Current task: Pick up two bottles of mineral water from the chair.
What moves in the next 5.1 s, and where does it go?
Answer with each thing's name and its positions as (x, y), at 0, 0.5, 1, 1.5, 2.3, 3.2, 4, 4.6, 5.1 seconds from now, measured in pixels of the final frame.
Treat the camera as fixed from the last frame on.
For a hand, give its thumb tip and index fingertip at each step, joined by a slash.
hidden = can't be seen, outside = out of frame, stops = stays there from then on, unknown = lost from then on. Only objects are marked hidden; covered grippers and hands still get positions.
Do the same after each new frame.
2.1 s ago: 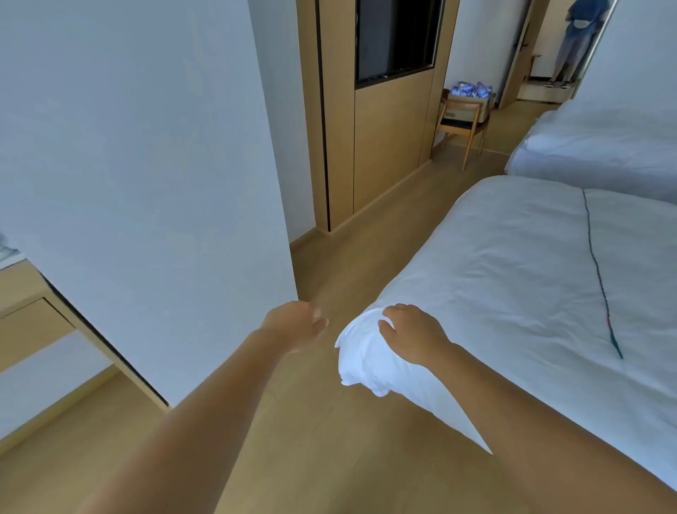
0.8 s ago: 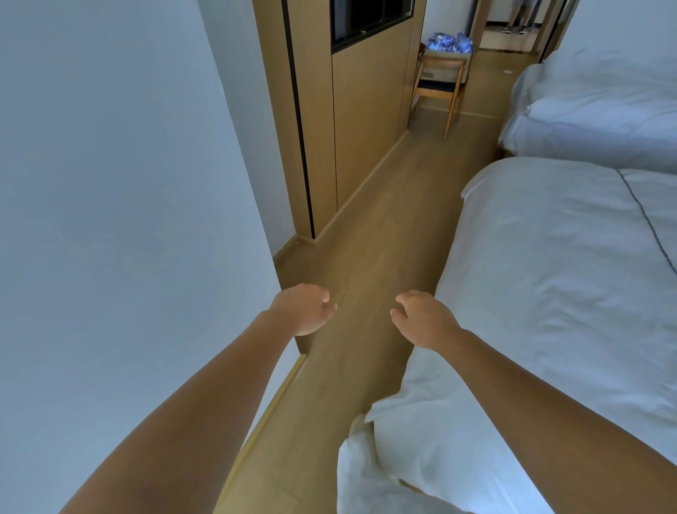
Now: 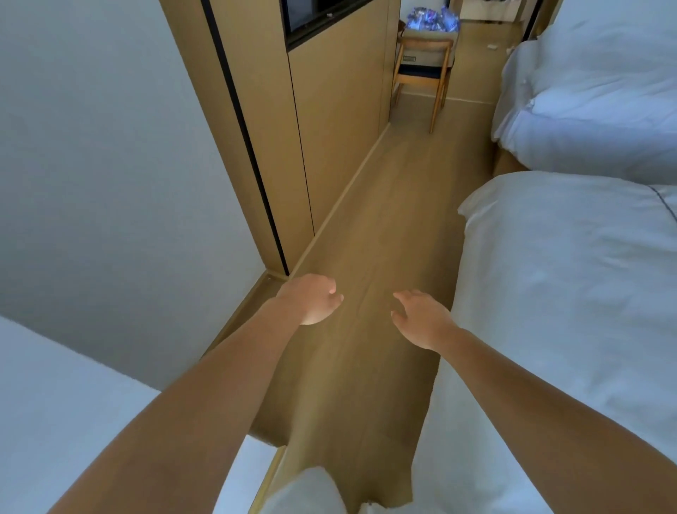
left hand: (339, 290)/(329, 293) (340, 194)/(333, 203) (344, 150)/(337, 158) (382, 104)/(376, 111) (411, 77)/(405, 81) (421, 47)/(420, 48) (437, 23)/(434, 25) (432, 9)/(430, 12) (431, 9)/(429, 13)
right hand: (392, 307)/(393, 286) (379, 210)/(382, 206) (376, 160)/(380, 159) (409, 119)/(411, 119) (429, 84)/(430, 84) (435, 52)/(436, 53) (449, 25)/(448, 27) (443, 17)/(443, 19) (446, 10)/(446, 13)

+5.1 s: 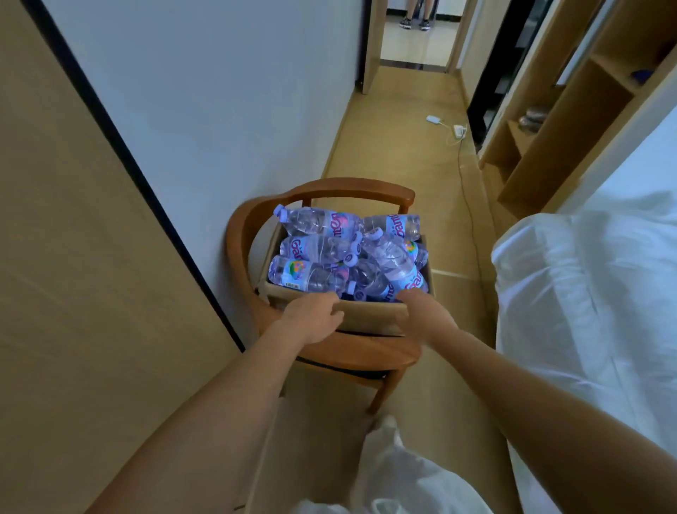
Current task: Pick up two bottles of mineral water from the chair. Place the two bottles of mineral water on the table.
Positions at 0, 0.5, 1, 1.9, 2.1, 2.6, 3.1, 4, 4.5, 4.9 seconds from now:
clear water bottle with blue label: (395, 263) (395, 263) (388, 260) (331, 240) (313, 243) (301, 254) (344, 246) (552, 420) outside hidden
clear water bottle with blue label: (370, 280) (370, 280) (370, 280) (370, 280) (370, 280) (373, 278) (410, 275) outside outside hidden
left hand: (341, 308)/(336, 303) (362, 262)/(352, 264) (358, 260)/(350, 260) (357, 226)/(331, 216) (337, 231)/(316, 222) (325, 236)/(303, 234) (369, 236)/(351, 224) (617, 469)/(591, 416) unknown
right hand: (398, 307)/(398, 301) (380, 248)/(392, 228) (375, 255)/(386, 235) (351, 198)/(349, 205) (359, 248)/(367, 242) (340, 273)/(357, 269) (401, 255)/(409, 257) outside unknown

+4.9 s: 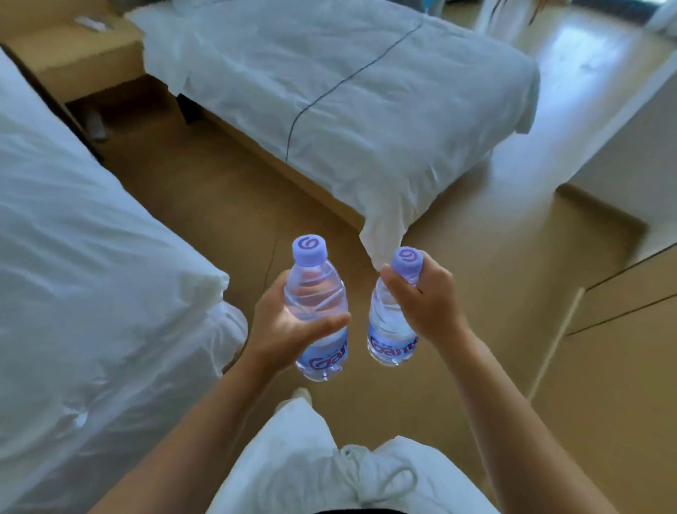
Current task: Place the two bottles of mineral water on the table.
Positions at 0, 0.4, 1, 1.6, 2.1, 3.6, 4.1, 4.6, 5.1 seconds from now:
clear water bottle with blue label: (316, 312) (333, 232) (470, 156) (537, 98) (574, 28) outside outside outside outside
clear water bottle with blue label: (395, 311) (417, 274) (533, 190) (596, 118) (613, 49) outside outside outside outside
left hand: (346, 315)/(327, 282) (353, 229)/(348, 213) (496, 155)/(485, 147) (558, 98)/(551, 85) (593, 26)/(591, 18) outside outside outside outside
right hand: (383, 264)/(395, 273) (432, 231)/(437, 249) (551, 157)/(555, 168) (609, 90)/(613, 99) (631, 23)/(626, 37) outside outside outside outside

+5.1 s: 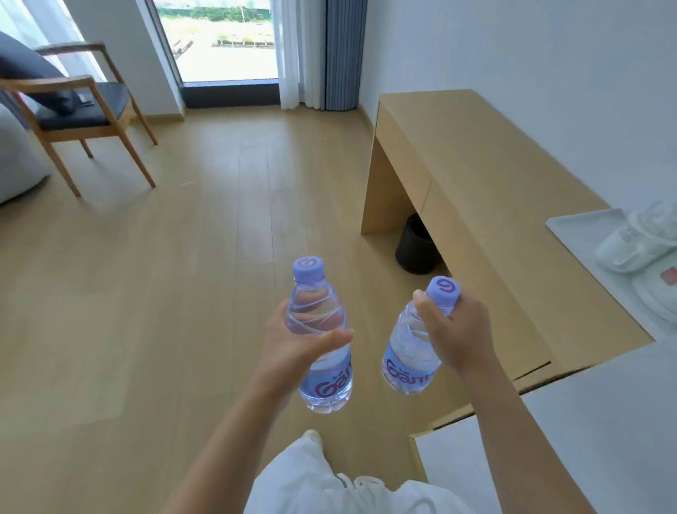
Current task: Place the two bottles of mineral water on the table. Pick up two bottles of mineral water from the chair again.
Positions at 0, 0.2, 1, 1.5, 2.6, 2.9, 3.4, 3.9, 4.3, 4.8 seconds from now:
clear water bottle with blue label: (319, 337) (334, 261) (479, 157) (540, 145) (585, 152) (585, 152) hidden hidden hidden hidden
clear water bottle with blue label: (418, 338) (418, 286) (540, 175) (590, 161) (622, 170) (622, 170) hidden hidden hidden hidden
left hand: (350, 341)/(333, 305) (359, 261)/(351, 241) (496, 157)/(492, 152) (554, 145)/(552, 145) (566, 181)/(567, 164) (552, 217)/(573, 218) (459, 351)/(481, 375) outside outside unknown
right hand: (421, 292)/(429, 310) (427, 244)/(434, 264) (557, 142)/(559, 154) (607, 136)/(609, 138) (618, 177)/(638, 182) (587, 218)/(597, 222) (436, 394)/(442, 419) outside outside unknown

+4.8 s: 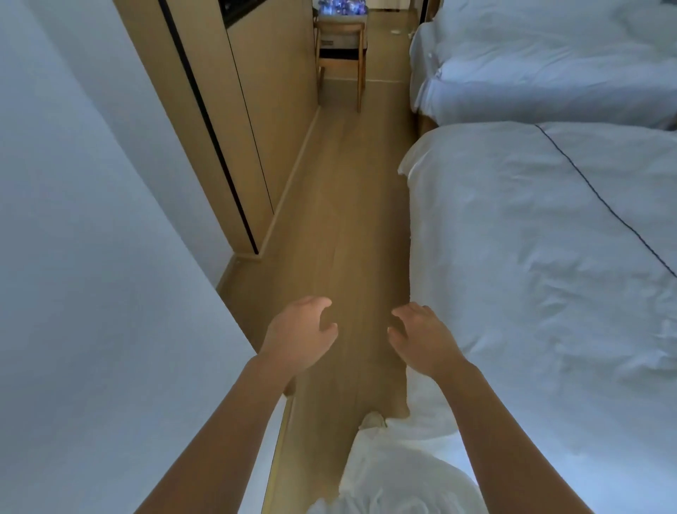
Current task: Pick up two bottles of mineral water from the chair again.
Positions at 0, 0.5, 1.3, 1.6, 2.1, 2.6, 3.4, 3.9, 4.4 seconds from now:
left hand: (335, 317)/(330, 292) (358, 188)/(350, 179) (346, 84)/(343, 83) (356, 64)/(353, 63) (363, 39)/(359, 39) (352, 12)/(350, 12) outside outside outside
right hand: (389, 322)/(390, 306) (393, 195)/(392, 192) (373, 94)/(374, 97) (375, 73)/(377, 72) (378, 44)/(378, 44) (364, 20)/(365, 20) outside/(365, 1) outside outside

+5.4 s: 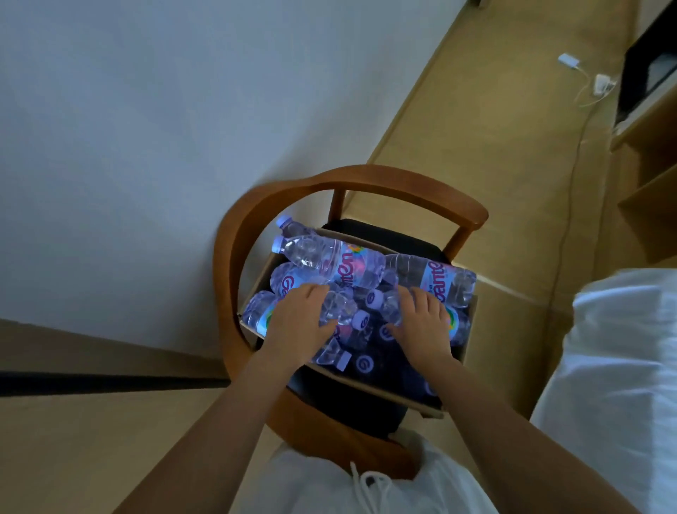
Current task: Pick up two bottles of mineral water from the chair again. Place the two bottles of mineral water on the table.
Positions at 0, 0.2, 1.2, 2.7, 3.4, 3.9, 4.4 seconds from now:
clear water bottle with colorful label: (331, 259) (329, 260) (347, 252) hidden hidden hidden hidden
clear water bottle with colorful label: (421, 315) (424, 319) (444, 347) hidden hidden hidden hidden
left hand: (337, 314)/(327, 280) (319, 267)/(303, 265) (364, 241)/(330, 217) unknown
right hand: (388, 316)/(404, 278) (402, 321)/(425, 284) (420, 337)/(463, 315) unknown

